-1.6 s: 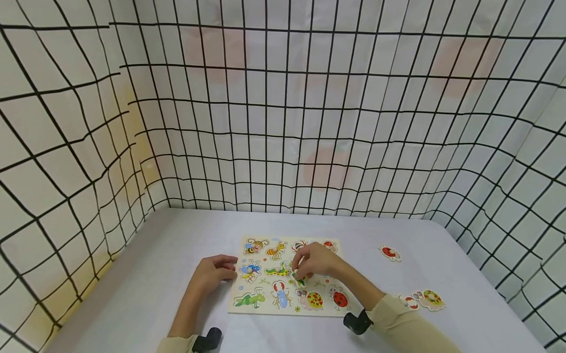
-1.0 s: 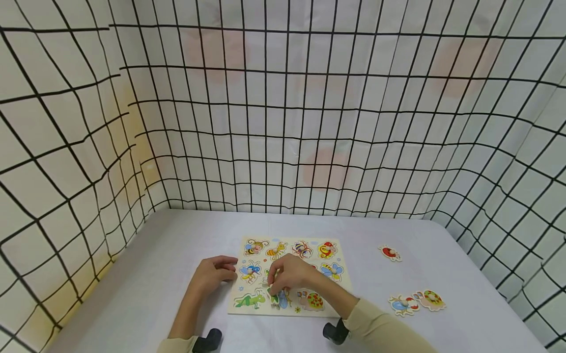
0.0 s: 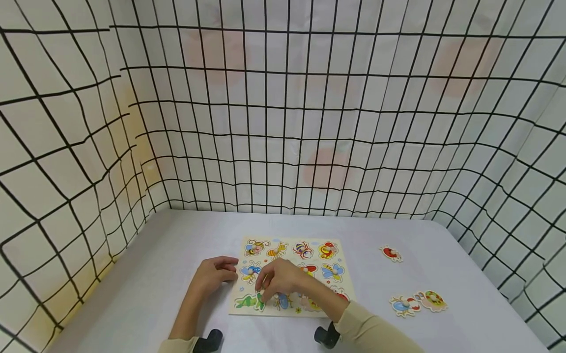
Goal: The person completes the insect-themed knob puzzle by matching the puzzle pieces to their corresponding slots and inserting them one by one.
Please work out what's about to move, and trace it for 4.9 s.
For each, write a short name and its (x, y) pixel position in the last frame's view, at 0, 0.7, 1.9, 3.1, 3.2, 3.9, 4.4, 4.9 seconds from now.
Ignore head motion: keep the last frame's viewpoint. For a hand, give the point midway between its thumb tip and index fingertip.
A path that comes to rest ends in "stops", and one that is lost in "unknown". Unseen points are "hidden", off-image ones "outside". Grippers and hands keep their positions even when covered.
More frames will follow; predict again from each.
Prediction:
green grasshopper puzzle piece: (260, 301) (252, 298) stops
right hand: (264, 294) (261, 294) (253, 299) (275, 288) (282, 285) (329, 266) (364, 269) (395, 282)

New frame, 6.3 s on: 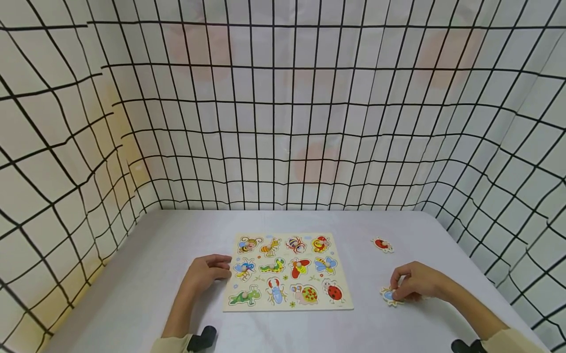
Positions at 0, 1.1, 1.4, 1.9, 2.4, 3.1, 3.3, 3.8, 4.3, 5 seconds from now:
blue stag beetle puzzle piece: (392, 295) (355, 283) (342, 282) (317, 285) (297, 290) (282, 293) stops
right hand: (395, 291) (354, 278) (341, 277) (316, 280) (297, 286) (282, 291) stops

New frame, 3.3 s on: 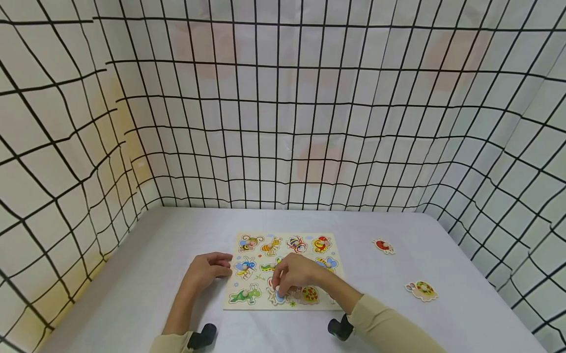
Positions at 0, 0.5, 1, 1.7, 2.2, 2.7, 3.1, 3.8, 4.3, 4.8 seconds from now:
right hand: (281, 290) (279, 290) (279, 291) (279, 290) (291, 283) (313, 274) (337, 268) (376, 269) (403, 269) (423, 280)

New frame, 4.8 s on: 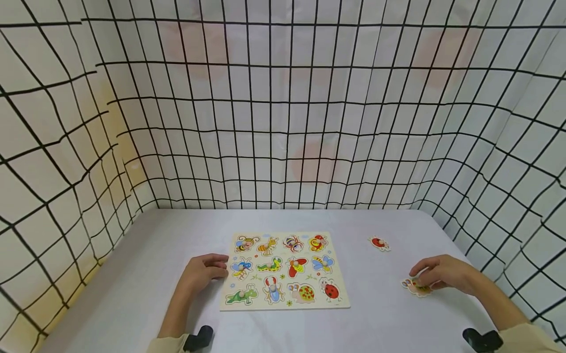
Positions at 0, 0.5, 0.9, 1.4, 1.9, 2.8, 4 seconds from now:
yellow snail puzzle piece: (417, 286) (417, 286) (417, 286) (416, 286) (404, 281) (358, 279) (306, 291)
right hand: (418, 276) (420, 284) (421, 284) (420, 283) (406, 278) (359, 278) (312, 288)

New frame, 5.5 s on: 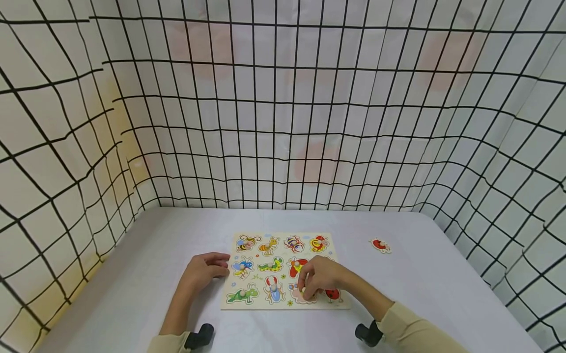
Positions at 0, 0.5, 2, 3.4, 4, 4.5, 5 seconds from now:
right hand: (306, 292) (306, 292) (306, 293) (340, 251) (367, 236) (381, 235) (385, 241)

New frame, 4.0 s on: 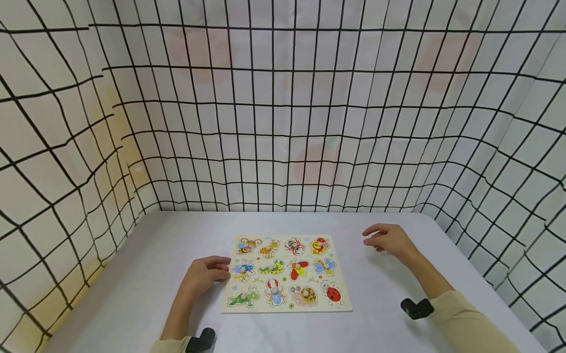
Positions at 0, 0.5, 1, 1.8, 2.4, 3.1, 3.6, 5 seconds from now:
red ladybug puzzle piece: (380, 248) (380, 248) (380, 248) (381, 247) (379, 247) (371, 255) (362, 262) (339, 285)
right hand: (367, 238) (382, 236) (386, 242) (385, 245) (384, 246) (376, 252) (367, 260) (342, 282)

